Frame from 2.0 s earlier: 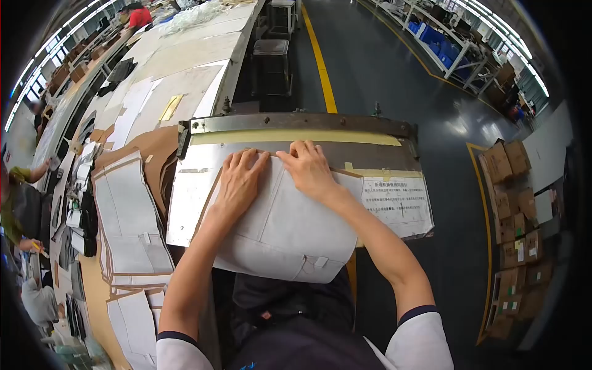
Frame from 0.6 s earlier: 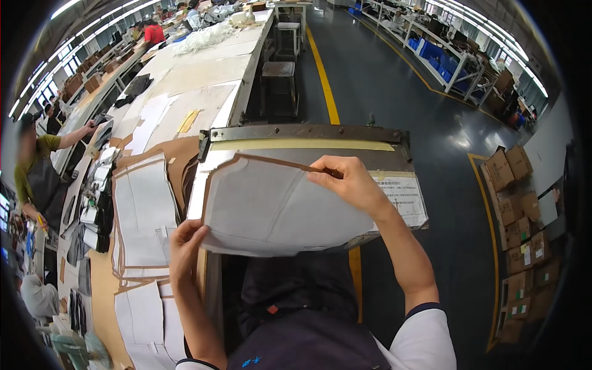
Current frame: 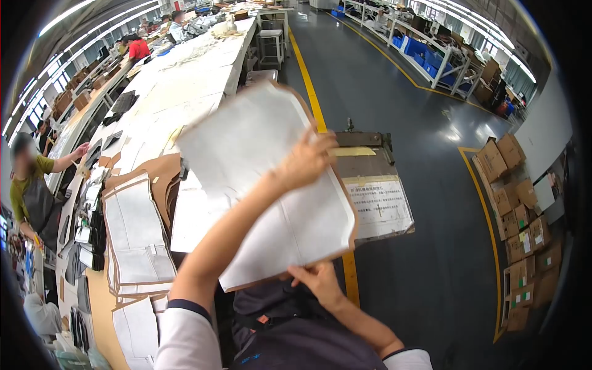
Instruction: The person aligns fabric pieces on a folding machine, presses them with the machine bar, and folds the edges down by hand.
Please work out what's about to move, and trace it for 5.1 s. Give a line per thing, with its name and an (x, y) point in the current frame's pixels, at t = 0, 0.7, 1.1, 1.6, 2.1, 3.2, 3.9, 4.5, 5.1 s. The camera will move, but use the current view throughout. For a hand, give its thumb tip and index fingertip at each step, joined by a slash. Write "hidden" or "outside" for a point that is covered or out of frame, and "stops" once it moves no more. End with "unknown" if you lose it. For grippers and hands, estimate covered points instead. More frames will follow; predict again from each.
white-lined brown fabric panel: (273, 190) (289, 213) (288, 209) (292, 209) (300, 208) (293, 209) (288, 211) (288, 212) (282, 205)
left hand: (321, 161)/(329, 156) (276, 185)/(268, 165) (268, 173)/(263, 155) (265, 165)/(261, 149) (266, 165)/(260, 150) (269, 164)/(260, 150) (265, 168)/(251, 153) (263, 170)/(253, 154) (258, 171)/(248, 156)
right hand: (290, 270)/(287, 269) (280, 181)/(280, 164) (282, 179)/(282, 161) (271, 164)/(276, 149) (294, 167)/(302, 150) (293, 165)/(302, 146) (293, 170)/(303, 148) (293, 169)/(302, 150) (298, 173)/(303, 155)

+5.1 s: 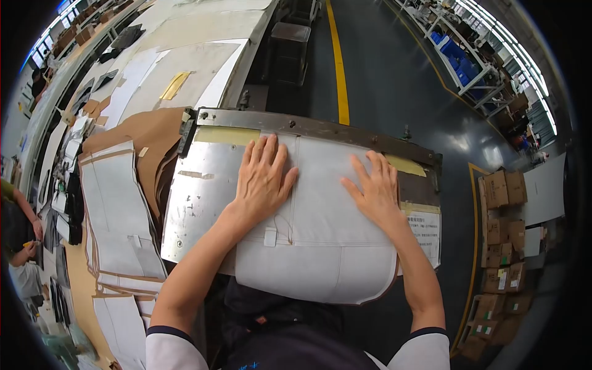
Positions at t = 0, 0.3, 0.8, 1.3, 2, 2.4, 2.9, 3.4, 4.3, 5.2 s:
white-lined brown fabric panel: (317, 222) (317, 222) (316, 222) (317, 224) (298, 235) (296, 237) (296, 240) (297, 240) stops
left hand: (294, 170)/(283, 144) (292, 173)/(282, 144) (291, 172)/(284, 144) (290, 172)/(283, 147) (269, 204)/(265, 176) (265, 200)/(261, 176) (261, 201)/(259, 176) (256, 188)/(268, 158) (272, 197)/(294, 176) (288, 205)/(296, 182)
right hand: (344, 182)/(355, 159) (346, 182)/(355, 157) (346, 184)/(356, 159) (347, 184)/(357, 159) (286, 185)/(284, 165) (274, 181)/(265, 165) (273, 186)/(262, 170) (276, 189)/(271, 173) (316, 197)/(303, 180) (383, 298)/(389, 292)

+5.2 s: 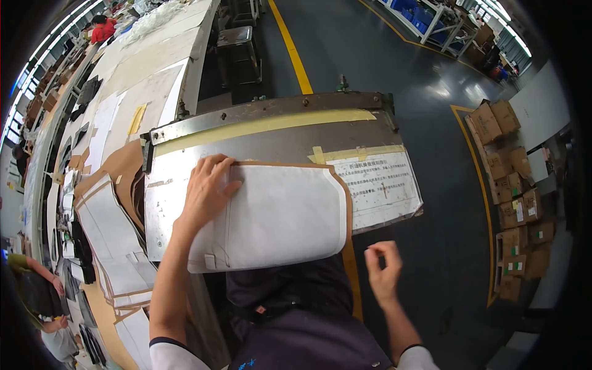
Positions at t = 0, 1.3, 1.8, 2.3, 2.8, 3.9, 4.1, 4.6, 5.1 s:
white-lined brown fabric panel: (268, 216) outside (168, 363) (149, 351) stops
white-lined brown fabric panel: (111, 240) (111, 240) (111, 240) (119, 240) (113, 248) (218, 195) (216, 205) (224, 129) (294, 84)
left hand: (234, 184)/(233, 161) outside outside outside (121, 238)/(103, 236) (285, 236)/(283, 229) (276, 253)/(278, 244) (137, 194)/(131, 157) (198, 60)/(208, 54)
right hand: (365, 254)/(371, 246) (97, 326)/(90, 326) (138, 260)/(127, 255) (110, 182)/(111, 176) (100, 216)/(106, 208) (296, 234)/(275, 195) (285, 248)/(259, 225) (337, 125)/(337, 99) (403, 76)/(402, 59)

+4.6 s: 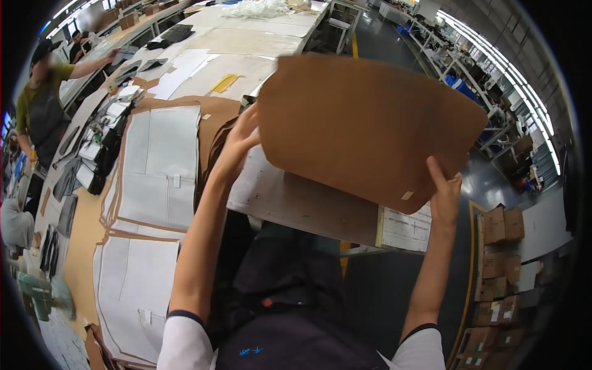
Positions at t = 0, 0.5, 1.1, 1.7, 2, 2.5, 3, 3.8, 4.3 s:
white-lined brown fabric panel: (370, 129) (408, 128) (379, 184) (350, 193) (346, 190) (349, 179) (354, 185) (365, 186) (365, 187)
left hand: (267, 132)/(262, 104) (362, 78)/(363, 78) (277, 170)/(292, 164) (320, 150)/(320, 136) (333, 167)/(328, 142) (328, 151)/(324, 130) (335, 148)/(337, 135) stops
right hand: (430, 159)/(431, 147) (459, 151)/(460, 142) (416, 227)/(412, 215) (369, 167)/(366, 155) (344, 166)/(346, 146) (341, 159)/(343, 143) (360, 163)/(360, 149) (363, 163)/(374, 149) (361, 161)/(373, 151)

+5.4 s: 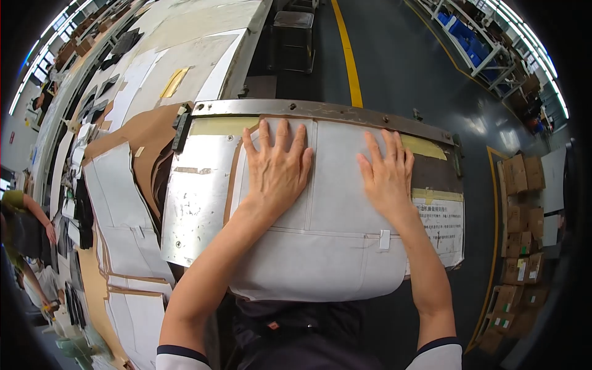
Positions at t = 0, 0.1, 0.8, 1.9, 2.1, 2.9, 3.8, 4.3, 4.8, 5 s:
white-lined brown fabric panel: (319, 211) (317, 211) (320, 210) (328, 210) (328, 213) (323, 213) (333, 194) (329, 199) (326, 216) (320, 222)
left hand: (307, 151)/(300, 127) (306, 150)/(298, 127) (314, 153)/(299, 125) (327, 155)/(312, 123) (328, 154)/(311, 123) (316, 162)/(307, 128) (308, 166)/(298, 132) (303, 167)/(299, 133) (299, 162)/(296, 135) (297, 177)/(293, 150)
right hand: (360, 159)/(370, 135) (360, 159)/(369, 135) (360, 159)/(371, 134) (355, 158)/(368, 132) (354, 158)/(367, 132) (356, 160)/(369, 135) (350, 166)/(368, 139) (352, 168)/(368, 141) (353, 163)/(369, 138) (357, 189)/(372, 163)

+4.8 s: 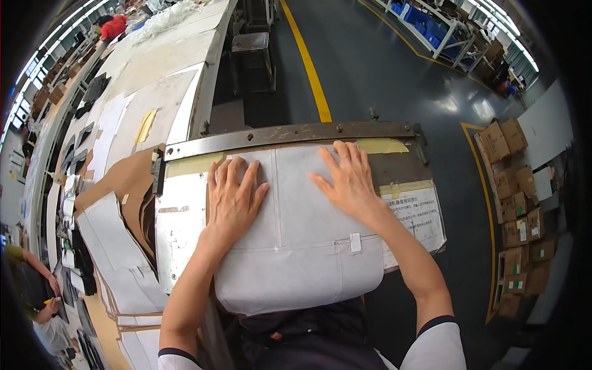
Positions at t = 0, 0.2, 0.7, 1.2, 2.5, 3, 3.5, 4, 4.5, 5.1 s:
white-lined brown fabric panel: (296, 229) (292, 236) (291, 246) (288, 238) (295, 241) (299, 246) (281, 250) (266, 250) (266, 249) (261, 248)
left hand: (263, 187)/(255, 163) (264, 200)/(255, 177) (274, 209)/(285, 182) (273, 212)/(289, 187) (309, 221)/(318, 193) (314, 224)/(330, 197) (269, 233)/(270, 209) (251, 230)/(241, 202) (257, 226)/(243, 193) (239, 223)/(233, 197)
right hand: (313, 177)/(324, 151) (321, 200)/(330, 173) (318, 203)/(315, 190) (318, 201)/(313, 193) (344, 207)/(342, 201) (350, 217)/(342, 198) (348, 216)/(339, 201) (285, 208)/(271, 188) (281, 211)/(266, 190) (256, 202)/(255, 190)

